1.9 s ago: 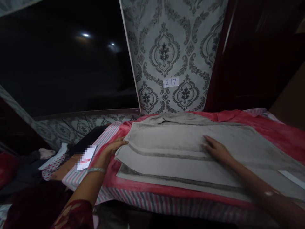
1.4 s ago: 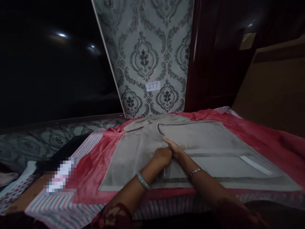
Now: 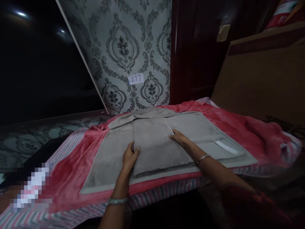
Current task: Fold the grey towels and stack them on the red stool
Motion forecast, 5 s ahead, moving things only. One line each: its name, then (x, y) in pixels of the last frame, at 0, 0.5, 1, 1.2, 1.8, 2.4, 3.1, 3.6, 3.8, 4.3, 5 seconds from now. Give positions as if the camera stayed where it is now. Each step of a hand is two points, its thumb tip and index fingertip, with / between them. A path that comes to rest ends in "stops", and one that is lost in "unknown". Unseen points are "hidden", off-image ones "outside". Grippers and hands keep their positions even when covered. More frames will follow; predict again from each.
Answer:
grey towel: (176, 144) (176, 144) (175, 144) (174, 143) (175, 141) (154, 150) (155, 149) (155, 150) (154, 148) (153, 146) (156, 148)
right hand: (169, 136)/(165, 130) (168, 136)/(167, 130) (161, 136)/(159, 127) (139, 135)/(142, 127) (137, 123)/(138, 120) (124, 141)/(124, 138) (145, 125)/(147, 124) (147, 124)/(147, 123) (145, 126)/(145, 119) (144, 136)/(144, 130) (196, 138)/(197, 135)

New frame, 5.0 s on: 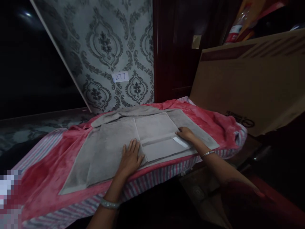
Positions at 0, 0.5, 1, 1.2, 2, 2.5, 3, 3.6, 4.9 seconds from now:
grey towel: (141, 144) (138, 142) (122, 148) (123, 150) (125, 148) (124, 147) (124, 147) (124, 147) (121, 145)
left hand: (142, 154)/(141, 143) (143, 157)/(142, 145) (102, 141)/(108, 141) (107, 141)/(108, 137) (101, 158)/(103, 146) (129, 132)/(129, 126) (127, 130)/(127, 123) (115, 137)/(114, 132) (111, 165)/(111, 161)

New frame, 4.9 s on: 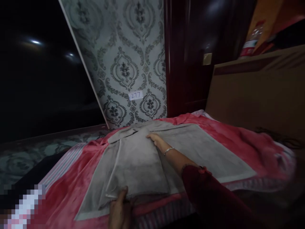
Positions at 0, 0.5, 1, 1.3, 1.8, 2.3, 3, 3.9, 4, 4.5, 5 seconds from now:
grey towel: (138, 164) (156, 153) (161, 168) (157, 166) stops
left hand: (129, 188)/(128, 182) (122, 145)/(121, 143) (133, 152)/(130, 154) (129, 151)/(128, 150) (160, 151)/(156, 142) (156, 155)/(150, 147) (146, 158)/(140, 150) (156, 177)/(151, 162) (155, 176)/(151, 162) (166, 150)/(162, 142) (138, 152)/(133, 147)
right hand: (144, 133)/(145, 135) (190, 138)/(187, 136) (182, 149)/(180, 149) (179, 146)/(177, 142) (165, 144)/(164, 138) (164, 149)/(164, 142) (166, 152)/(166, 143) (168, 145)/(168, 138) (167, 146)/(166, 139) stops

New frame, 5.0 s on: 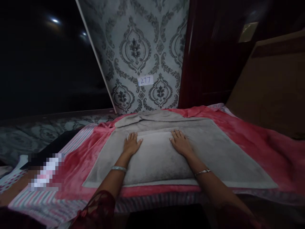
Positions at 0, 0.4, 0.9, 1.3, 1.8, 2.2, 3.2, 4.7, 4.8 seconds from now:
grey towel: (156, 156) (156, 156) (155, 156) (153, 156) (153, 157) (156, 158) (159, 155) (157, 154) (158, 136)
left hand: (141, 139)/(137, 134) (136, 137)/(132, 134) (131, 136)/(128, 134) (130, 135)/(129, 138) (130, 137)/(127, 135) (130, 138)/(128, 137) (158, 142)/(153, 134) unknown
right hand: (171, 139)/(172, 132) (170, 137)/(171, 130) (178, 131)/(179, 127) (181, 130)/(180, 130) (180, 131)/(180, 132) (182, 133)/(182, 134) (168, 139)/(168, 133) (177, 129)/(177, 131) (183, 112)/(182, 109)

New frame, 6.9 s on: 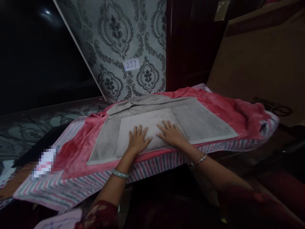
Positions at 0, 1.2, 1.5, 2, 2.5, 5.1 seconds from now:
left hand: (147, 135)/(144, 126) (126, 126)/(122, 121) (165, 130)/(160, 120) (175, 136)/(169, 126) (129, 139)/(124, 133) (126, 124)/(126, 124)
right hand: (157, 132)/(158, 122) (173, 118)/(172, 113) (173, 121)/(172, 117) (175, 124)/(176, 118) (175, 125)/(176, 118) (167, 107)/(168, 107)

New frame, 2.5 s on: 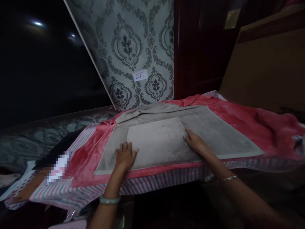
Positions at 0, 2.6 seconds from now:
left hand: (137, 149)/(132, 142) (134, 134)/(134, 133)
right hand: (186, 136)/(186, 128) (176, 116)/(177, 116)

